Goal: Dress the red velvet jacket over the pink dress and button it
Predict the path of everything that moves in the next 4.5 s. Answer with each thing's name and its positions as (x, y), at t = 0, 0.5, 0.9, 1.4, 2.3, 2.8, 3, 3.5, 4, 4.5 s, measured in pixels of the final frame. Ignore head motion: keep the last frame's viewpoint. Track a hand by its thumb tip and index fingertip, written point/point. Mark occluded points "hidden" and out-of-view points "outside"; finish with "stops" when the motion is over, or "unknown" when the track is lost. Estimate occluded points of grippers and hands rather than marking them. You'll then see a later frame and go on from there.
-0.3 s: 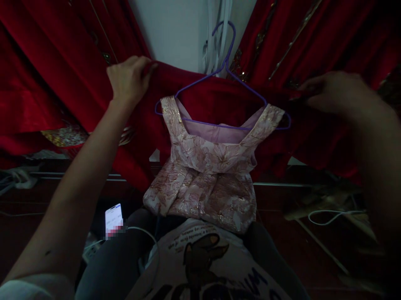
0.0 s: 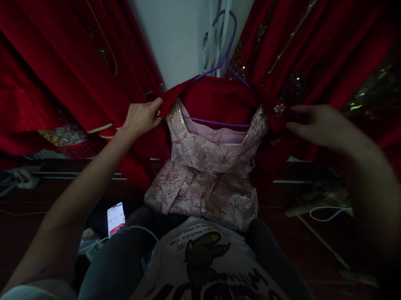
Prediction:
red velvet jacket: (218, 102) (217, 103) (217, 103) (214, 115) (217, 129) (218, 125) (217, 127) stops
left hand: (166, 113)/(164, 108) (171, 115)/(169, 112) (169, 114)/(168, 113) (210, 130)/(209, 129) (210, 125)/(209, 123) (211, 126)/(212, 124) (211, 126)/(213, 122) (211, 126)/(212, 123) (217, 129)/(216, 125) (216, 126)/(217, 125)
right hand: (286, 127)/(280, 114) (269, 115)/(277, 93) (266, 121)/(262, 117) (224, 138)/(224, 125) (223, 127)/(223, 119) (223, 125)/(220, 119) (223, 124)/(219, 120) (222, 125)/(220, 121) (222, 126)/(218, 120) (219, 125)/(223, 116)

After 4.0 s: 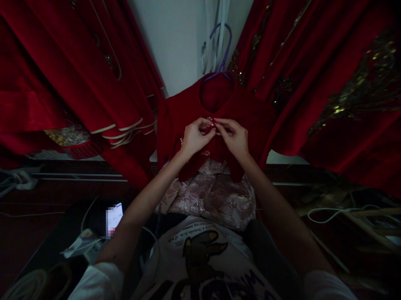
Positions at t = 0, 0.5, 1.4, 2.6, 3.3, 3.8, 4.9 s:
left hand: (214, 130)/(213, 126) (214, 127)/(214, 126) (211, 124)/(213, 123) (202, 151)/(201, 140) (206, 157)/(209, 156) (204, 164)/(210, 162) (189, 133)/(188, 133)
right hand: (219, 126)/(215, 121) (216, 125)/(219, 117) (212, 155)/(228, 128) (212, 146)/(212, 142) (207, 155)/(213, 147) (205, 155)/(209, 149) (194, 138)/(193, 133)

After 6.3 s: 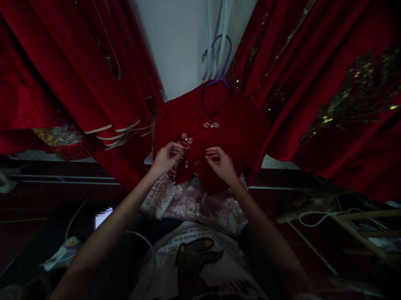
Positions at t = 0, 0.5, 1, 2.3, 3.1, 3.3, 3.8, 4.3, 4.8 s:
left hand: (185, 155)/(182, 150) (188, 169)/(189, 167) (185, 169)/(187, 166) (189, 164)/(189, 164) (184, 164)/(185, 158) (181, 159)/(182, 156) (192, 169)/(190, 168) (191, 167)/(189, 166) (191, 164)/(188, 164)
right hand: (205, 157)/(206, 151) (194, 167)/(198, 162) (194, 171)/(192, 167) (194, 167)/(192, 160) (201, 162)/(198, 156) (215, 153)/(214, 150) (195, 167)/(198, 166) stops

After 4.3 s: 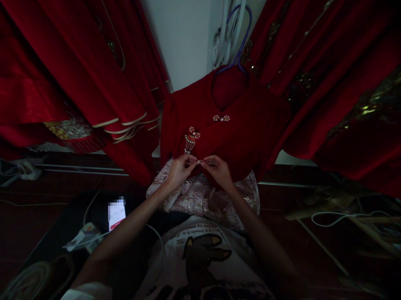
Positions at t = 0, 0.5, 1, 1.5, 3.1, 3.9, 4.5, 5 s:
red velvet jacket: (221, 130) (221, 131) (221, 131) (223, 132) (239, 103) (169, 156) (169, 177) (169, 177)
pink brocade dress: (204, 200) (204, 200) (204, 200) (204, 200) (204, 200) (204, 200) (224, 185) (229, 182)
left hand: (199, 163)/(197, 161) (200, 159)/(196, 159) (195, 134)/(198, 135) (200, 133)/(203, 139) (197, 114)/(194, 92) (176, 134)/(174, 133) (189, 98)/(185, 100) (167, 96)/(168, 108)
right hand: (202, 163)/(205, 161) (204, 165)/(205, 162) (216, 169)/(214, 164) (212, 173)/(210, 168) (223, 133)/(239, 122) (274, 141)/(268, 142) (277, 105)/(274, 100) (294, 113)/(294, 110)

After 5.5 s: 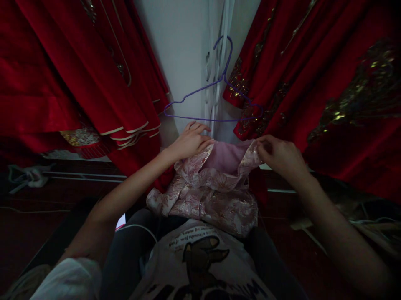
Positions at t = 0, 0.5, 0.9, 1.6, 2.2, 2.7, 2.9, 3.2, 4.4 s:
red velvet jacket: (164, 177) (164, 177) (164, 177) (164, 177) (164, 177) (164, 177) (164, 177) (167, 163) (224, 157)
pink brocade dress: (210, 187) (209, 184) (209, 181) (209, 173) (207, 171) (210, 172) (209, 171) (211, 171) (203, 195)
purple hanger: (223, 81) (223, 81) (223, 81) (223, 81) (227, 75) (225, 78) (225, 79) (225, 78) (217, 176)
left hand: (214, 142)/(210, 144) (207, 136)/(205, 137) (208, 138)/(206, 139) (180, 113)/(181, 116) (156, 115)/(160, 119) (192, 98)/(192, 98) (167, 115)/(169, 115) (174, 150)/(169, 149) (200, 163)/(201, 165)
right hand: (258, 145)/(255, 142) (285, 134)/(282, 133) (288, 126)/(284, 123) (265, 100)/(262, 97) (264, 98)/(263, 96) (260, 104)/(258, 99) (265, 105)/(264, 95) (263, 105)/(266, 92) unknown

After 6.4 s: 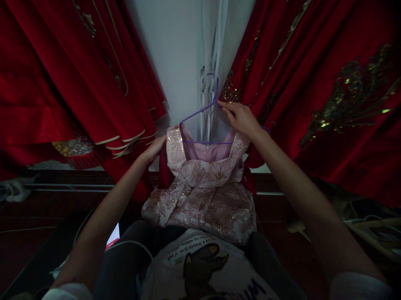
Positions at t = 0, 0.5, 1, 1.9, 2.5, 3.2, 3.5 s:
red velvet jacket: (164, 167) (162, 169) (161, 162) (212, 131) (213, 143) (214, 147) (213, 147)
left hand: (169, 136)/(172, 140) (165, 154)/(162, 154) (167, 141)/(164, 140) (181, 143)/(179, 137) (202, 145)/(204, 136) (212, 148)/(209, 143) (210, 147)/(209, 144)
right hand: (224, 109)/(219, 102) (244, 160)/(242, 157) (249, 148)/(244, 148) (245, 148)/(248, 143) (205, 164)/(210, 156) (225, 148)/(224, 139) (217, 146)/(217, 143)

